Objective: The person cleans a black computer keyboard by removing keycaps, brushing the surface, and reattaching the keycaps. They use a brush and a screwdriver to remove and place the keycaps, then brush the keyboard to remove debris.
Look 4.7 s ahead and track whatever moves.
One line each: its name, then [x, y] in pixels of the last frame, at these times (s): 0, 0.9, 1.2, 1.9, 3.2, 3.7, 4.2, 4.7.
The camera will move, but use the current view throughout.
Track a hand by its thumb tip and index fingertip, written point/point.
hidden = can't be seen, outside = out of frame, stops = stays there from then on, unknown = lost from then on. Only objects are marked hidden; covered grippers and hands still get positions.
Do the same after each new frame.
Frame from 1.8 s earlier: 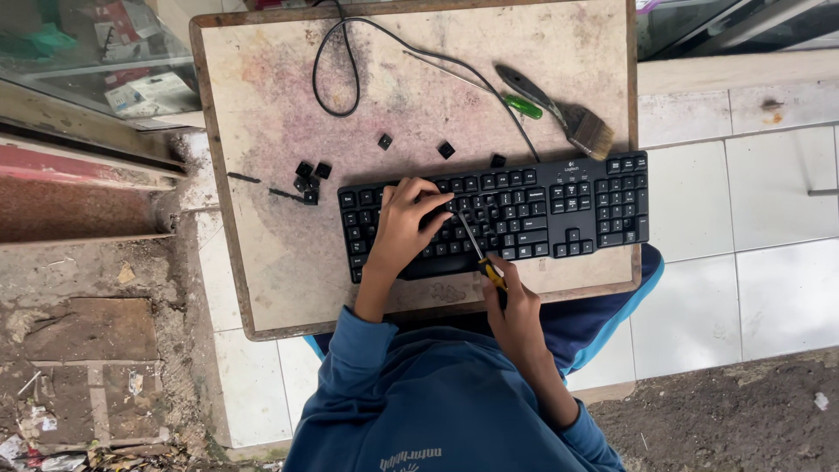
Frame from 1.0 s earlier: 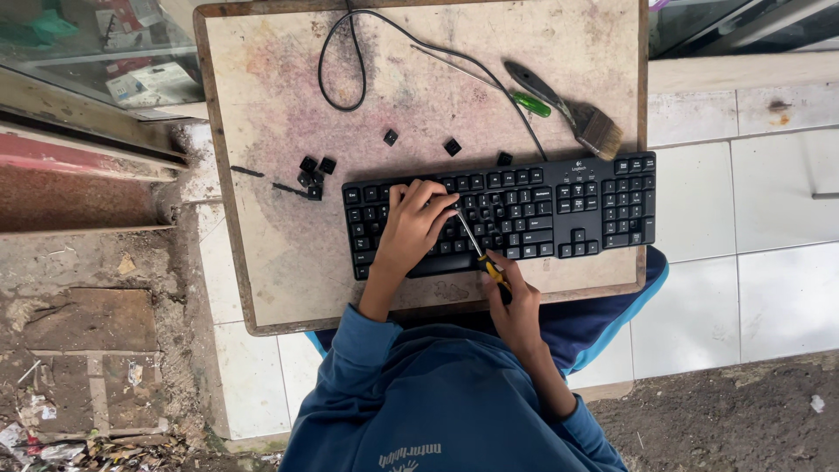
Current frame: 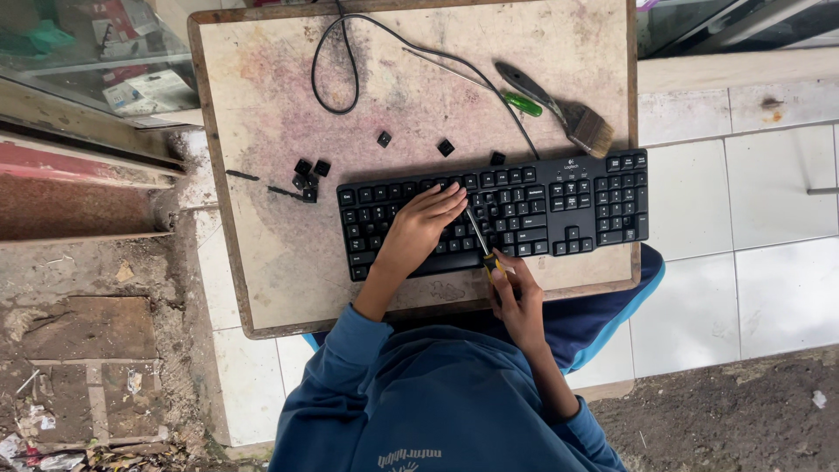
yellow and black screwdriver: [490, 258] [503, 256] [506, 256] [521, 146] stops
left hand: [453, 209]/[467, 201] [466, 205]/[479, 192] [468, 208]/[481, 191] [460, 210]/[465, 199] [454, 200]/[454, 195] stops
right hand: [498, 272]/[491, 254] [510, 269]/[503, 253] [513, 268]/[506, 251] [520, 159]/[527, 132] [507, 182]/[502, 171] [511, 187]/[501, 187] [502, 195]/[502, 183] [498, 204]/[496, 185]

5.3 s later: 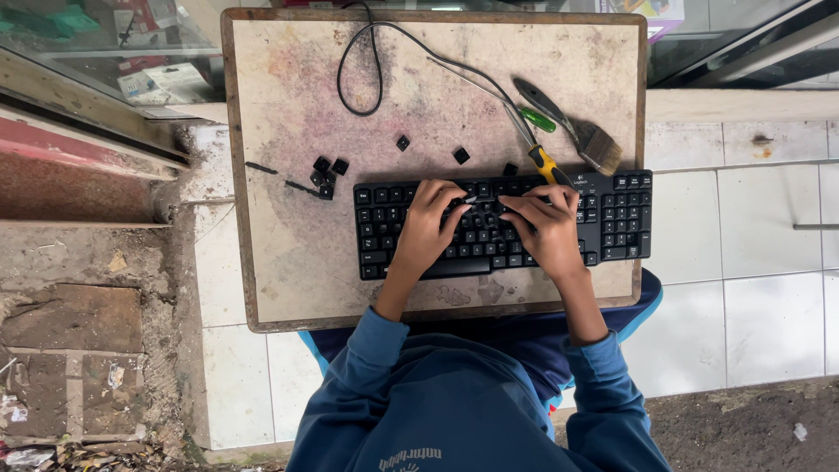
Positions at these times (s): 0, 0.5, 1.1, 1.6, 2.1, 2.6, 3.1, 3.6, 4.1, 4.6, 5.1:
black keycap: [471, 199] [470, 199] [470, 198] [468, 197] [467, 200] [471, 206] [487, 202] [501, 204] [487, 208] hidden hidden
black keycap: hidden hidden hidden hidden hidden hidden hidden hidden [462, 200] [452, 195] [420, 191]
left hand: [468, 204]/[466, 199] [468, 204]/[466, 198] [469, 203]/[469, 195] [464, 203]/[466, 193] [461, 206]/[465, 194] [466, 213]/[475, 200] [460, 208]/[470, 197] [462, 219]/[464, 202] [459, 206]/[466, 198] [449, 196]/[459, 193] [405, 185]/[424, 187]
right hand: [503, 213]/[501, 198] [502, 209]/[503, 205] [499, 204]/[503, 209] [502, 211]/[503, 212] [473, 200]/[470, 193] [475, 210]/[477, 206] [492, 201]/[485, 194] [501, 207]/[499, 191] [492, 208]/[486, 197] stops

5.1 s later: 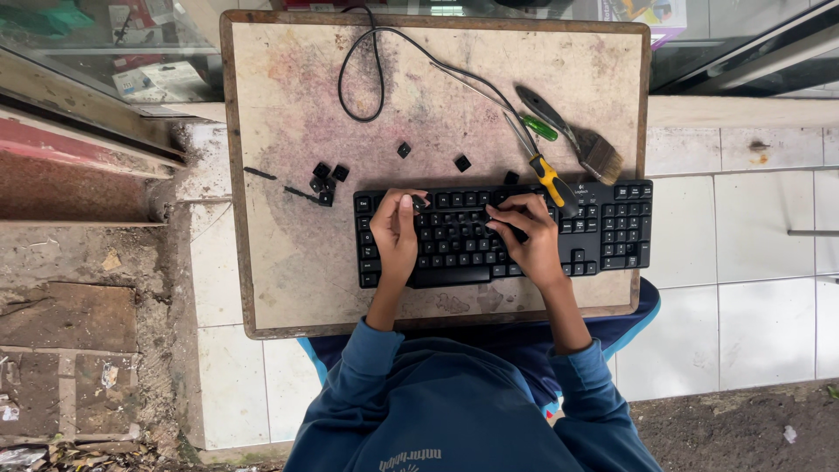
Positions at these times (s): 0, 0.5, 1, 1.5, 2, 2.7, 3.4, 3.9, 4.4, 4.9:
black keycap: [421, 202] [429, 202] [438, 213] [447, 208] [450, 219] [474, 223] [469, 220] hidden hidden hidden
left hand: [405, 196]/[425, 198] [414, 195]/[432, 199] [437, 203]/[446, 203] [444, 205]/[450, 204] [447, 208]/[446, 195] [442, 205]/[445, 189] [449, 210]/[456, 197] [485, 235]/[477, 225] [484, 237]/[479, 226] [480, 232]/[478, 214]
right hand: [489, 219]/[488, 211] [490, 219]/[492, 208] [440, 221]/[439, 204] [448, 212]/[452, 203] [446, 225]/[455, 212] [475, 226]/[482, 214] [468, 222]/[472, 216] [482, 227]/[476, 222] [481, 225]/[477, 222] [484, 231]/[479, 227]

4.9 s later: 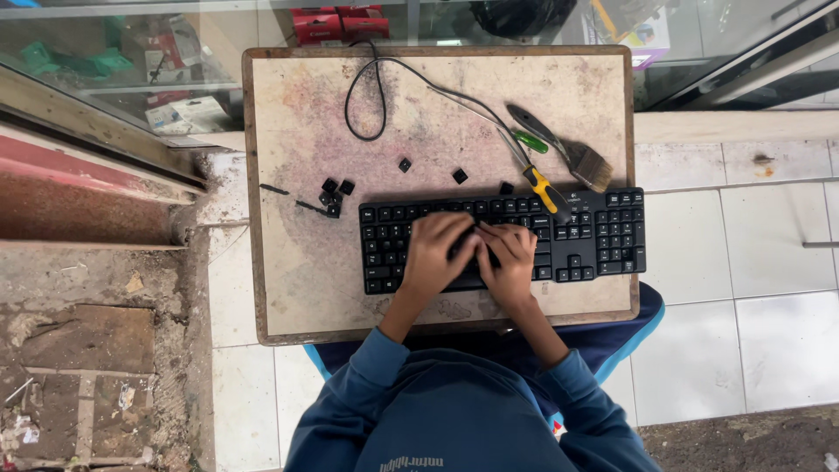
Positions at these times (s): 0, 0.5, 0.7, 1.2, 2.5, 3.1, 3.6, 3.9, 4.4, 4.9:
dark-handled paintbrush: [565, 151] [565, 151] [565, 151] [565, 151] [504, 194] [501, 211] [497, 213] [500, 224] [461, 187] [480, 186]
black keycap: [460, 176] [460, 176] [460, 176] [433, 185] [441, 203] [441, 213] [437, 214] [431, 199] [430, 201] [421, 190]
left hand: [477, 238]/[475, 221] [423, 172]/[418, 151] [464, 185]/[462, 156] [445, 186]/[435, 172] [438, 208]/[437, 193] [438, 211]/[439, 202] [440, 209]/[436, 199] [432, 203]/[431, 186] [434, 204]/[426, 195] [416, 195]/[419, 179]
right hand: [480, 237]/[475, 233] [529, 244]/[515, 246] [519, 243]/[509, 245] [563, 218]/[555, 217] [452, 196]/[461, 192] [446, 208]/[459, 185] [455, 209]/[454, 197] [467, 204]/[458, 208] [445, 178]/[455, 208] [478, 183]/[545, 172]

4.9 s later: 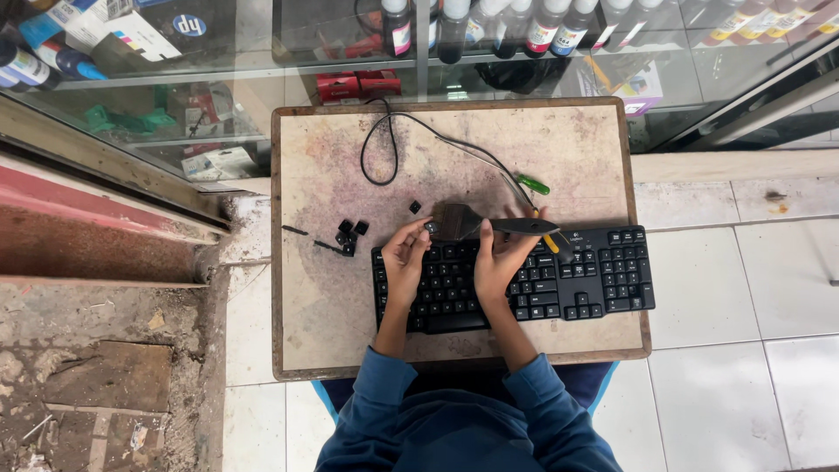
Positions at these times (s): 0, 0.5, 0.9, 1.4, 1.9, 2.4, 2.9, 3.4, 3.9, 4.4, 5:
dark-handled paintbrush: [485, 224] [480, 223] [480, 223] [480, 223] [480, 223] [480, 223] [480, 223] [473, 221] [473, 211] stops
black keycap: [430, 228] [429, 228] [445, 235] [467, 263] [461, 267] hidden hidden hidden hidden hidden hidden
black keycap: [511, 227] [511, 227] [511, 227] [511, 227] [511, 227] [511, 227] [511, 227] [511, 227] [511, 228] [510, 229] [469, 253]
left hand: [426, 233]/[428, 218] [425, 232]/[428, 219] [444, 244]/[443, 223] [439, 238]/[445, 226] [437, 237]/[445, 226] [465, 261]/[474, 258] [452, 252]/[461, 247] [452, 253]/[462, 249] [452, 253]/[461, 248] [453, 253]/[462, 249] [465, 262]/[468, 243]
right hand: [483, 221]/[546, 210] [520, 237]/[535, 224] [452, 248]/[447, 241] [471, 265]/[465, 249] [466, 267]/[462, 258] [474, 271]/[476, 267] [493, 258]/[497, 251] [519, 232]/[530, 217] [515, 229]/[519, 226] [508, 231]/[510, 225] [468, 255]/[473, 251]

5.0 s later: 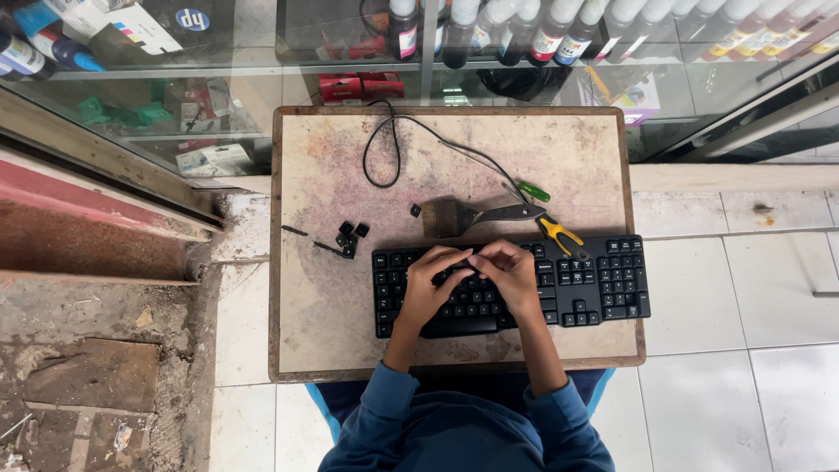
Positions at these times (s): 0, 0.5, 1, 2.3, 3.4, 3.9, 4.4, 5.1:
dark-handled paintbrush: [476, 216] [476, 216] [484, 221] [522, 250] [513, 263] [506, 253] [511, 263] [498, 224]
black keycap: [472, 258] [463, 257] [459, 254] [449, 254] [452, 257] stops
left hand: [468, 268]/[472, 248] [462, 260]/[460, 247] [459, 258]/[459, 244] [449, 258]/[450, 249] [455, 262]/[452, 256] stops
right hand: [470, 260]/[475, 257] [486, 238]/[497, 232] [494, 219]/[499, 213] [513, 249]/[519, 232] [504, 266]/[496, 261] [486, 254]/[488, 249] [495, 261]/[490, 257] [477, 227]/[478, 239]

